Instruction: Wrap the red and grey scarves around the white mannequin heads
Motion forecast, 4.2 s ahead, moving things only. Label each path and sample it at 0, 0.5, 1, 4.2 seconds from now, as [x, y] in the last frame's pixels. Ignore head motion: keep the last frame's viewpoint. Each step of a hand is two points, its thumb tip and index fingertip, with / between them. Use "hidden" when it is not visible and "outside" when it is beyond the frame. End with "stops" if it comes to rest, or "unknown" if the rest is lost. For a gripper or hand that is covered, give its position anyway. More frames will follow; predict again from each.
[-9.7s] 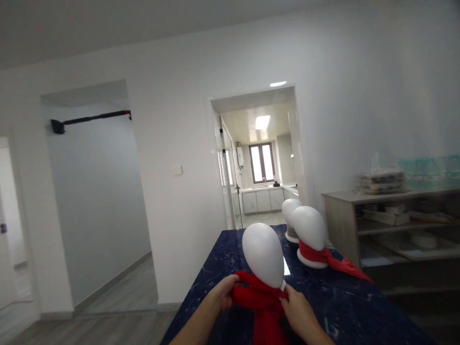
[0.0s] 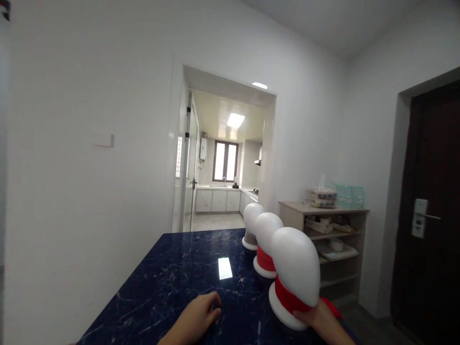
white mannequin head: [295, 272] [294, 278] [223, 256] [220, 264]
deep red scarf: [293, 301] [292, 311] [294, 320] [213, 312]
left hand: [217, 311]/[221, 310] [218, 313]/[221, 309] [216, 285]/[210, 266] [184, 288]/[188, 266]

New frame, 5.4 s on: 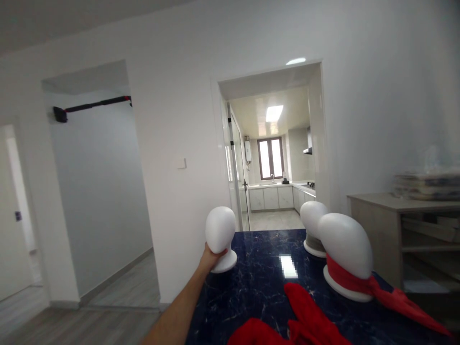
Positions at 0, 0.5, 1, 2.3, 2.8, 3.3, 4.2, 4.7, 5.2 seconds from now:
white mannequin head: [346, 252] [346, 252] [346, 252] [346, 252] [344, 248] [336, 256] [295, 277] stops
deep red scarf: [300, 321] [300, 321] outside [260, 273] [262, 292] stops
light red thin scarf: [374, 290] [374, 290] [374, 290] [374, 290] [359, 279] [345, 287] [304, 327] [299, 328] [268, 295]

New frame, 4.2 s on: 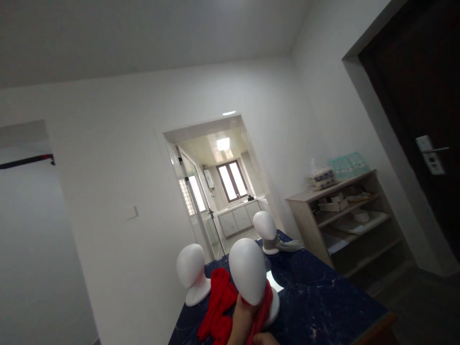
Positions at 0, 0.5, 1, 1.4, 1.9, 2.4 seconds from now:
white mannequin head: [249, 278] [248, 277] [249, 279] [250, 277] [253, 276] [288, 253]
light red thin scarf: [262, 314] [258, 317] [233, 305] [239, 307] [237, 300] [225, 250]
left hand: [262, 300]/[252, 289] [260, 318]/[257, 306] [232, 322]/[229, 302] [233, 334]/[237, 313] [236, 302]/[236, 295] [194, 230]/[196, 225]

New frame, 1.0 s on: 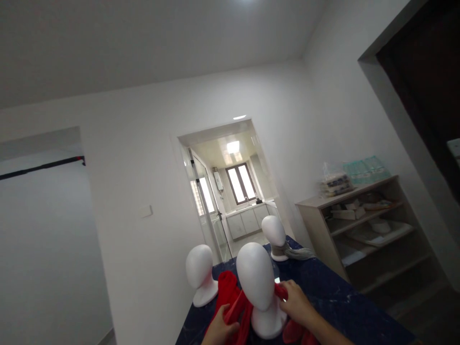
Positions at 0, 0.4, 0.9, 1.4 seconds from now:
white mannequin head: [258, 284] [258, 281] [262, 281] [299, 259]
light red thin scarf: [241, 309] [248, 312] [245, 304] [234, 253]
left hand: [240, 326]/[238, 305] [241, 339]/[245, 317] [245, 306]/[245, 299] [205, 230]/[207, 226]
right hand: [284, 302]/[279, 286] [267, 309]/[273, 288] [265, 302]/[273, 281] [295, 275]/[300, 272]

